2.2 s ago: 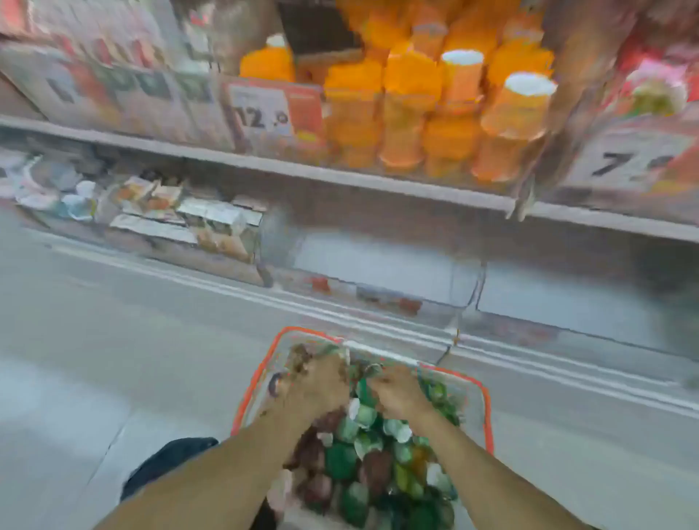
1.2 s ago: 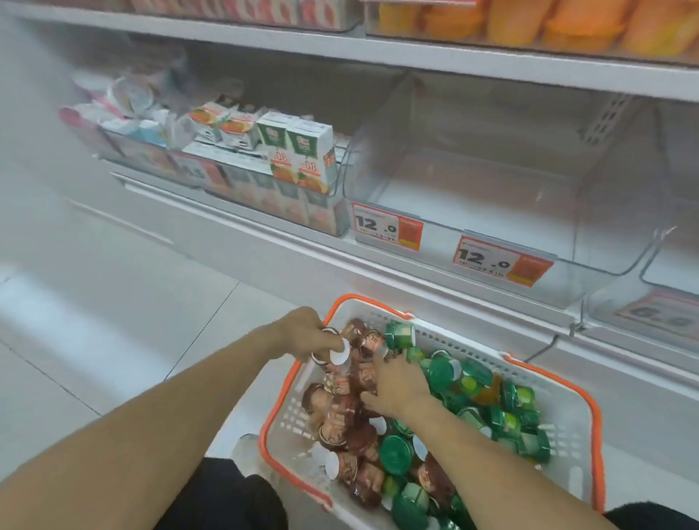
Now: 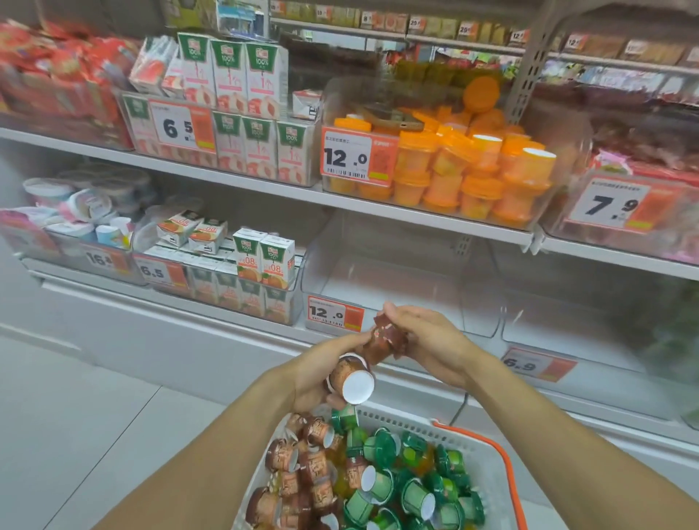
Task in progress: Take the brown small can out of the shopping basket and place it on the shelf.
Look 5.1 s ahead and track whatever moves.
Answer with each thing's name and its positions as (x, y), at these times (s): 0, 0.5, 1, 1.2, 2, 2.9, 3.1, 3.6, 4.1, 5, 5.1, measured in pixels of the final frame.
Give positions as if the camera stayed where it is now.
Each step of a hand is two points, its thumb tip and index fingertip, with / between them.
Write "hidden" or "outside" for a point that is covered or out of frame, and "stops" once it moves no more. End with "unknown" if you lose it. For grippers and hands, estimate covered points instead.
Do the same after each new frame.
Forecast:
small brown can: (386, 338) (348, 272) (323, 294) (325, 296) (325, 296) (325, 296) (325, 296) (325, 296) hidden hidden hidden
small brown can: (351, 378) (327, 326) (309, 338) (310, 341) (330, 280) (342, 278) (341, 278) (333, 285) stops
left hand: (378, 337)/(377, 363) (321, 304)/(337, 314) (310, 316)/(317, 328) (314, 314)/(312, 328) (313, 301)/(302, 292) (319, 318)/(315, 284) (320, 318)/(315, 285) (321, 320)/(315, 282) (314, 355)/(305, 362) (289, 468)/(289, 444) (289, 472)/(280, 448)
right hand: (381, 309)/(374, 325) (349, 265)/(358, 262) (318, 301)/(325, 296) (327, 272)/(331, 271) (343, 273)/(341, 271) (345, 273)/(348, 279) (347, 270)/(340, 267) (338, 278)/(341, 281) (351, 272)/(348, 277) (306, 471)/(314, 445) (309, 471)/(319, 455)

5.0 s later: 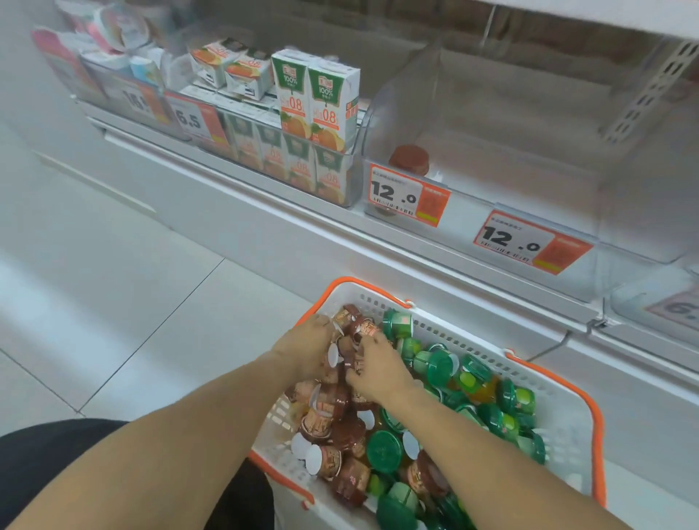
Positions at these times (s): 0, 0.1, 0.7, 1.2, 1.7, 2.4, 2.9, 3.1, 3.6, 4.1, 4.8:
small brown can: (352, 352) (355, 351) (438, 275) (469, 228) (441, 201) (456, 111) (426, 141) stops
small brown can: (333, 354) (333, 351) (367, 312) (415, 267) (380, 242) (380, 187) (357, 164) (363, 158) (412, 124) (460, 110) (466, 103)
left hand: (329, 363)/(332, 340) (327, 368)/(321, 342) (414, 253)/(410, 335) (472, 191)/(464, 272) (434, 171)/(432, 234) (393, 156)/(400, 173) (339, 107)/(355, 142) (350, 116)/(373, 139) (394, 81)/(423, 117) (463, 136)/(433, 101) (426, 158)/(412, 151)
right hand: (346, 369)/(359, 346) (350, 371)/(363, 358) (455, 266)/(423, 263) (509, 190)/(453, 212) (457, 164)/(438, 198) (466, 112)/(451, 123) (433, 135)/(434, 147) (431, 128)/(434, 150) (389, 154)/(411, 113) (487, 88)/(462, 110) (460, 89)/(472, 95)

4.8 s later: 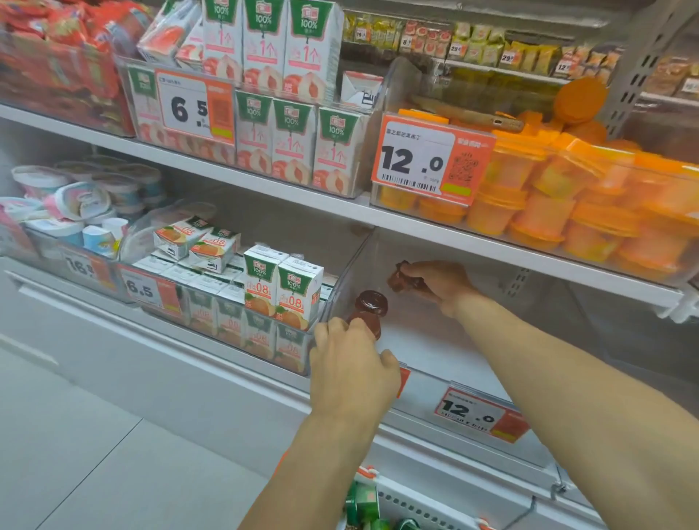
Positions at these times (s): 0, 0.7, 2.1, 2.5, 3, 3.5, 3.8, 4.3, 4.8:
small brown can: (404, 278) (379, 286) stops
small brown can: hidden hidden outside (413, 444) (422, 396) (422, 331) (393, 351) (394, 357) (397, 379)
small brown can: hidden hidden outside outside (382, 459) (360, 428) (355, 432) (365, 441) (369, 415)
left hand: (386, 343)/(371, 332) (372, 330)/(376, 333) outside outside (412, 388)/(450, 455) (365, 404)/(390, 427) (352, 408)/(375, 427) (360, 411)/(383, 434) (373, 392)/(387, 402)
right hand: (398, 269)/(407, 271) (386, 277)/(385, 267) outside (438, 428)/(389, 429) (447, 379)/(408, 377) (429, 308)/(422, 324) (397, 363)/(400, 359) (396, 376)/(387, 361) (405, 344)/(405, 343)

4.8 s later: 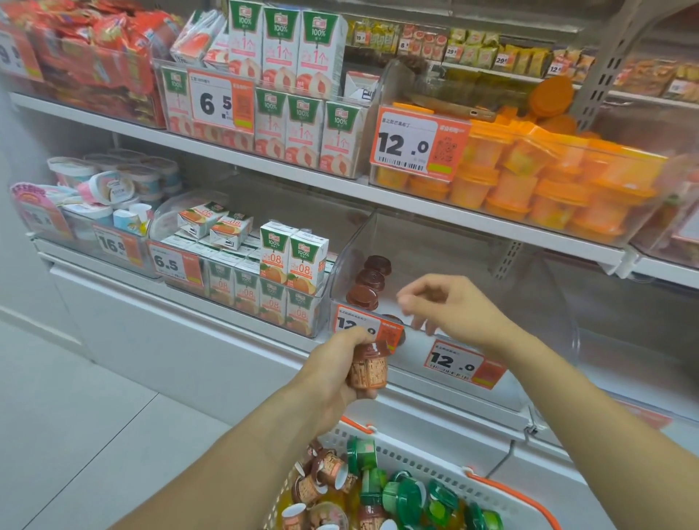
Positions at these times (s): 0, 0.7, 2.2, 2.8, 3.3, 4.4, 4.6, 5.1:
small brown can: (369, 366) (411, 309) (395, 306) stops
small brown can: hidden hidden hidden hidden outside (424, 336) (421, 319) (411, 276)
small brown can: hidden hidden hidden hidden outside (395, 396) (391, 372) (390, 376)
left hand: (372, 338)/(384, 348) (427, 318)/(399, 301) (358, 355)/(350, 345) outside/(286, 508) outside/(284, 516) (423, 336)/(424, 359) (406, 316)/(421, 341) (392, 335)/(406, 347)
right hand: (399, 298)/(399, 299) (443, 301)/(421, 284) (413, 271)/(405, 266) outside outside/(315, 512) (438, 319)/(419, 348) (435, 311)/(431, 324) (423, 270)/(420, 277)

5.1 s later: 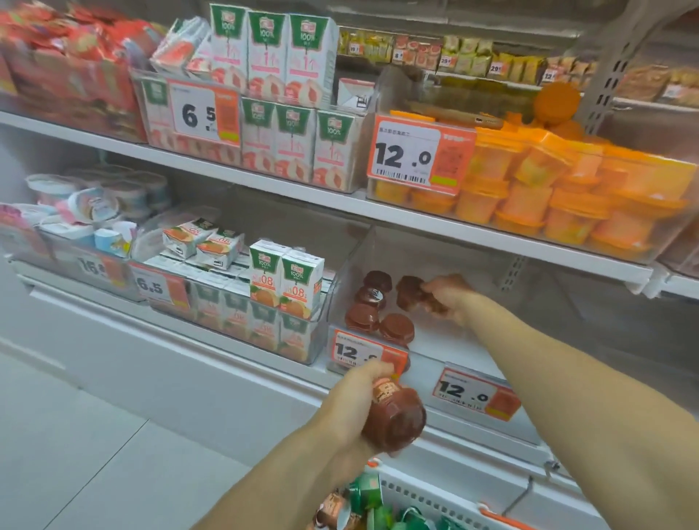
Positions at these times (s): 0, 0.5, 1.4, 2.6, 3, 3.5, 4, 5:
small brown can: (412, 293) (401, 307) stops
small brown can: (393, 413) (384, 395) (409, 359) (403, 286) stops
small brown can: hidden hidden hidden hidden hidden hidden outside (450, 387)
small brown can: hidden hidden hidden hidden hidden hidden outside (428, 439)
left hand: (395, 366)/(410, 379) (385, 366)/(409, 383) (381, 344)/(414, 380) (362, 367)/(383, 399) (365, 389)/(377, 416) outside outside (441, 404)/(479, 447)
right hand: (425, 285)/(422, 293) (409, 300)/(412, 315) (432, 298)/(427, 353) (399, 289)/(405, 287) (405, 280)/(403, 287) outside outside (469, 389)/(437, 421)

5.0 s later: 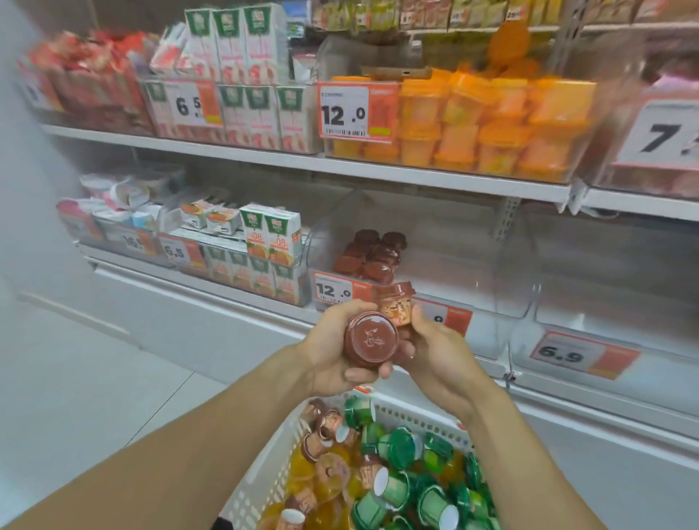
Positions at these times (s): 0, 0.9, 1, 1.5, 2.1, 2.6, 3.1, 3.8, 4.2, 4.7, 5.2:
small brown can: (396, 304) (386, 274) (388, 266) (371, 230) (365, 218) stops
small brown can: (370, 339) (378, 323) (377, 319) (327, 303) (301, 286) (325, 269) (367, 240) (397, 224) stops
left hand: (382, 313)/(411, 343) (390, 276)/(383, 290) (377, 272)/(381, 298) (317, 294)/(333, 296) (288, 274)/(313, 284) (321, 260)/(322, 267) (339, 285)/(322, 268) (334, 298)/(332, 288) (341, 333)/(337, 340) (300, 510)/(296, 494) (310, 508)/(293, 506)
right hand: (411, 304)/(380, 327) (386, 252)/(385, 267) (389, 245)/(390, 262) (370, 220)/(376, 230) (362, 214)/(368, 212) (315, 247)/(321, 257) (372, 234)/(375, 229) (400, 227)/(393, 220) (363, 278)/(353, 277) outside outside

